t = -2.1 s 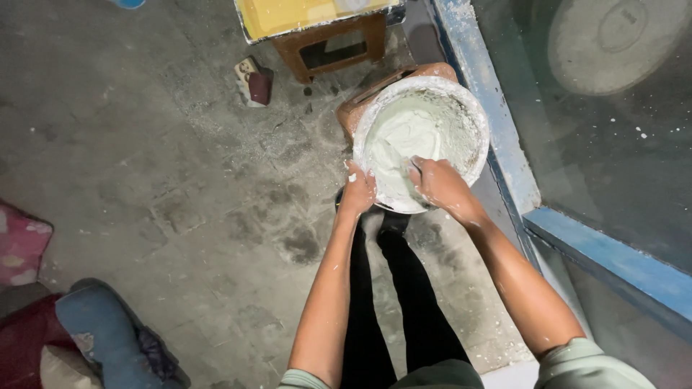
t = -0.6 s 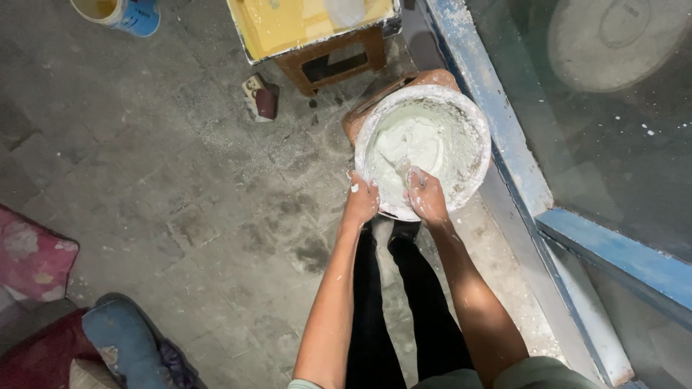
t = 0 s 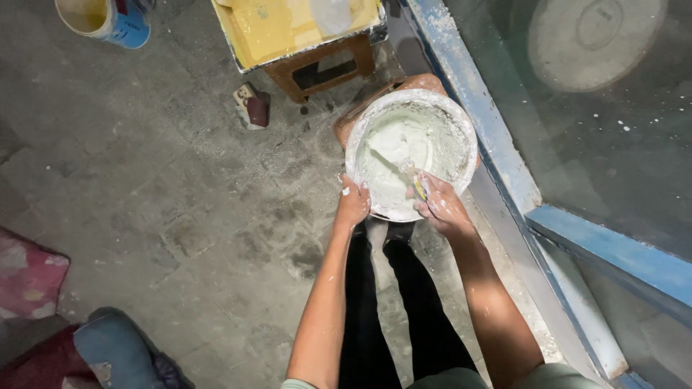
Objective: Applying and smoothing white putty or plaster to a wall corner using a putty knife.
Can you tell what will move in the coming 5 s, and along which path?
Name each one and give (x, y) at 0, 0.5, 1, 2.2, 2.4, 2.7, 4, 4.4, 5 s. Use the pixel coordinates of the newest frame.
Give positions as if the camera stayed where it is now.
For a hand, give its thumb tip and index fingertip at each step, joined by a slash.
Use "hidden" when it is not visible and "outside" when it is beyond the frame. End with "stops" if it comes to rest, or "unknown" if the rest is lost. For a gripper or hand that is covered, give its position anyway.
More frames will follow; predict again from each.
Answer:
putty knife with yellow and black handle: (407, 174) (447, 196) (462, 204) outside outside outside outside outside outside
left hand: (364, 184)/(347, 177) (354, 186)/(347, 180) (358, 179)/(357, 170) outside outside outside outside outside outside
right hand: (424, 177)/(411, 173) (466, 207)/(448, 199) (474, 227)/(459, 216) outside outside outside outside outside outside

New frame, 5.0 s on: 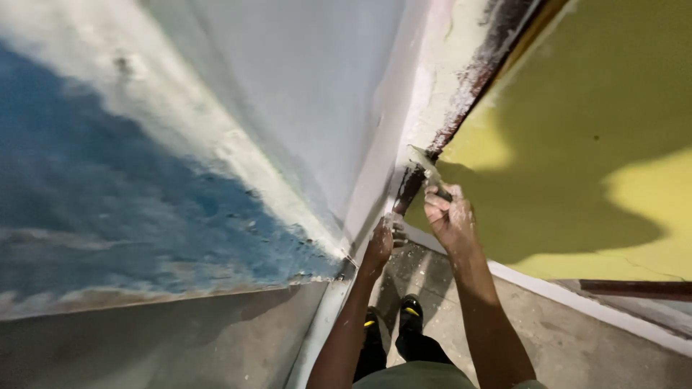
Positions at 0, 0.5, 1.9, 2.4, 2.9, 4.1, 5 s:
putty knife with yellow and black handle: (431, 175) (426, 190) (436, 170) (428, 184) (425, 205) (416, 208) (418, 172)
left hand: (390, 229)/(390, 212) (393, 202)/(387, 187) (389, 225)/(390, 215) (389, 229)/(387, 217) (392, 222)/(390, 204) (397, 223)/(391, 205) (396, 208)/(388, 189)
right hand: (444, 184)/(437, 182) (443, 204)/(430, 206) (458, 161)/(465, 171) (444, 200)/(428, 199) (444, 226)/(429, 224) (418, 219)/(409, 213) (427, 174)/(421, 176)

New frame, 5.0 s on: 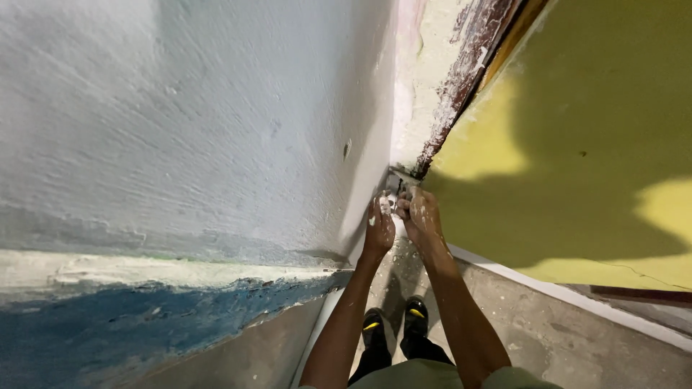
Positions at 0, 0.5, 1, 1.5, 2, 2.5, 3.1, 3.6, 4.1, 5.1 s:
putty knife with yellow and black handle: (408, 186) (411, 196) (407, 205) (414, 181) (420, 175) (403, 224) (415, 177) (419, 182) (411, 229) (400, 206)
left hand: (387, 222)/(378, 202) (384, 222)/(374, 201) (384, 226)/(381, 215) (382, 229)/(377, 215) (345, 270)/(338, 255) (381, 248)/(375, 230) (390, 234)/(385, 217) (392, 223)/(379, 201) (390, 235)/(385, 224) (390, 232)/(386, 217)
right hand: (417, 188)/(412, 189) (417, 222)/(412, 211) (407, 216)/(403, 220) (415, 182)/(413, 178) (443, 183)/(429, 186) (406, 231)/(399, 233) (420, 177)/(420, 184) (429, 178)/(427, 185) (420, 242)/(411, 240) (396, 213)/(383, 213)

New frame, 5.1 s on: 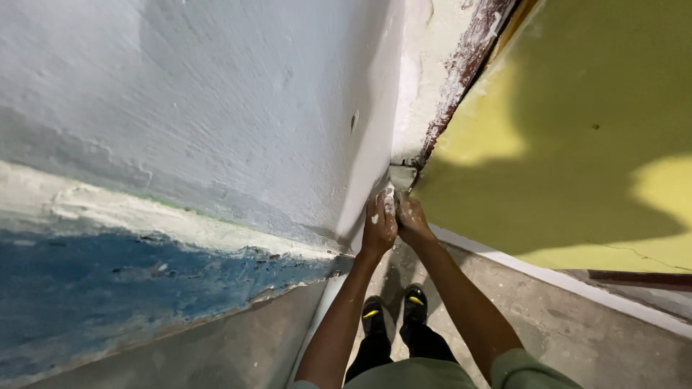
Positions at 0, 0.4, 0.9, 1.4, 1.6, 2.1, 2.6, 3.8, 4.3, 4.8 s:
putty knife with yellow and black handle: (402, 188) (401, 177) (411, 166) (414, 164) (418, 182) (401, 189) (406, 179) (408, 166) (424, 141) (433, 161)
right hand: (399, 195)/(385, 196) (398, 177)/(391, 179) (402, 163)/(396, 159) (422, 169)/(415, 170) (426, 198)/(414, 195) (398, 194)/(397, 194) (399, 179)/(396, 186) (402, 160)/(398, 164) (419, 131)/(417, 136) (444, 165)/(429, 160)

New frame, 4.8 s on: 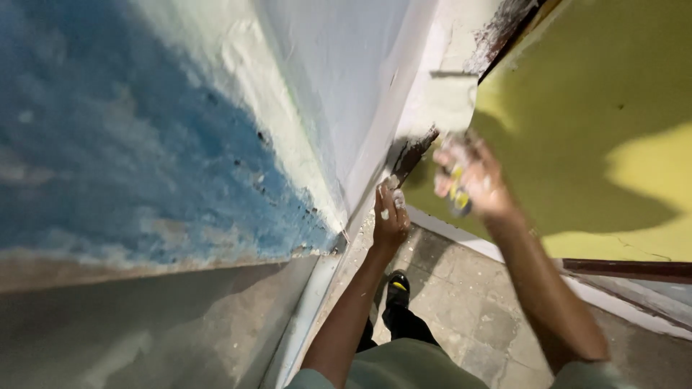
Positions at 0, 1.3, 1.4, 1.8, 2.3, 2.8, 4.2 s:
putty knife with yellow and black handle: (455, 140) (420, 154) (422, 151) (441, 134) (434, 166) (418, 181) (413, 170)
left hand: (399, 206)/(392, 195) (405, 186)/(398, 172) (401, 186)/(390, 167) (403, 188)/(395, 176) (399, 190)/(386, 169) (393, 200)/(388, 191) (393, 204)/(394, 188)
right hand: (469, 145)/(448, 141) (420, 155)/(413, 157) (426, 150)/(419, 151) (439, 132)/(440, 140) (447, 169)/(429, 171) (420, 190)/(414, 190) (417, 167)/(416, 170)

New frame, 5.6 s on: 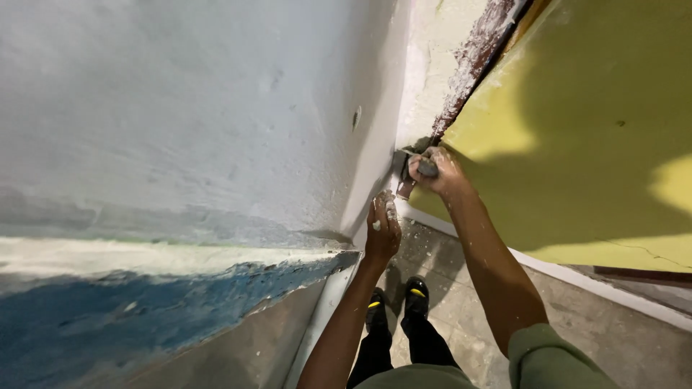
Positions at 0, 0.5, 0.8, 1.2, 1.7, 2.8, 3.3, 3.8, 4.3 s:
putty knife with yellow and black handle: (423, 162) (420, 192) (424, 221) (441, 242) (440, 231) (409, 174) (410, 182) (409, 169) (410, 192)
left hand: (393, 223)/(387, 218) (397, 230)/(392, 217) (394, 226)/(387, 220) (399, 230)/(392, 216) (402, 227)/(398, 213) (397, 197)/(394, 179) (393, 208)/(389, 191) (395, 217)/(390, 201) (393, 219)/(388, 210)
right hand: (427, 154)/(417, 156) (429, 189)/(419, 192) (429, 222)/(421, 221) (442, 243)/(437, 248) (439, 239)/(432, 241) (406, 185)/(411, 181) (409, 191)/(408, 181) (407, 178)/(403, 177) (410, 198)/(408, 204)

